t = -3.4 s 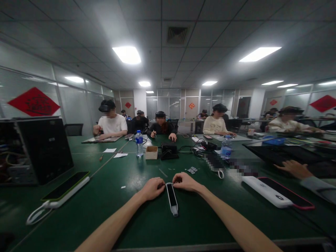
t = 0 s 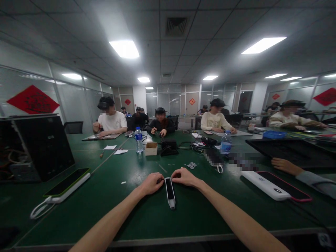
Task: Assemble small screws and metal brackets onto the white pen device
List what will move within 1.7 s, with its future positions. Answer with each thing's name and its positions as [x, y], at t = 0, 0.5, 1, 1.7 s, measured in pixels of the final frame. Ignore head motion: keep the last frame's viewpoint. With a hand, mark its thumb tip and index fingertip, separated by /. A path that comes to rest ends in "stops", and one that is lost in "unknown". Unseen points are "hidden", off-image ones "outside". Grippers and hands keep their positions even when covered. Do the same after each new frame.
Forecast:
right hand: [172, 179]/[171, 177] [192, 154]/[190, 154] [209, 148]/[210, 149] [217, 155]/[218, 156]

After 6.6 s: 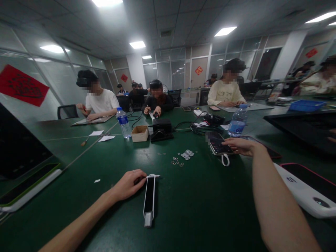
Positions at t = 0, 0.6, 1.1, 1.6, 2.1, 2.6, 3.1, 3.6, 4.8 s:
small metal nut: hidden hidden hidden hidden hidden [173, 161] [160, 169] [146, 169] [142, 178]
left hand: [146, 179]/[147, 181] [146, 178]/[148, 180] [145, 178]/[148, 180] [145, 179]/[147, 181] [144, 181]/[146, 182] [144, 181]/[146, 182] [144, 181]/[146, 182] [143, 174]/[146, 171] [140, 179]/[143, 178]
right hand: [221, 144]/[222, 143] [219, 137]/[223, 140] [220, 127]/[224, 127] [188, 143]/[189, 143] [178, 159]/[176, 159] [174, 164]/[175, 166] [160, 173]/[160, 173] [148, 173]/[147, 171] [160, 176]/[160, 175]

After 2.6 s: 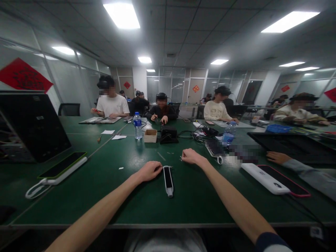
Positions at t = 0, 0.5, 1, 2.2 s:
small metal nut: [182, 157] [174, 161] [165, 159] [160, 167]
left hand: [162, 168]/[163, 170] [162, 169]/[163, 170] [162, 163]/[163, 161] [158, 168]/[160, 168]
right hand: [183, 160]/[183, 161] [175, 164]/[174, 164] [167, 161]/[166, 161] [174, 166]/[173, 166]

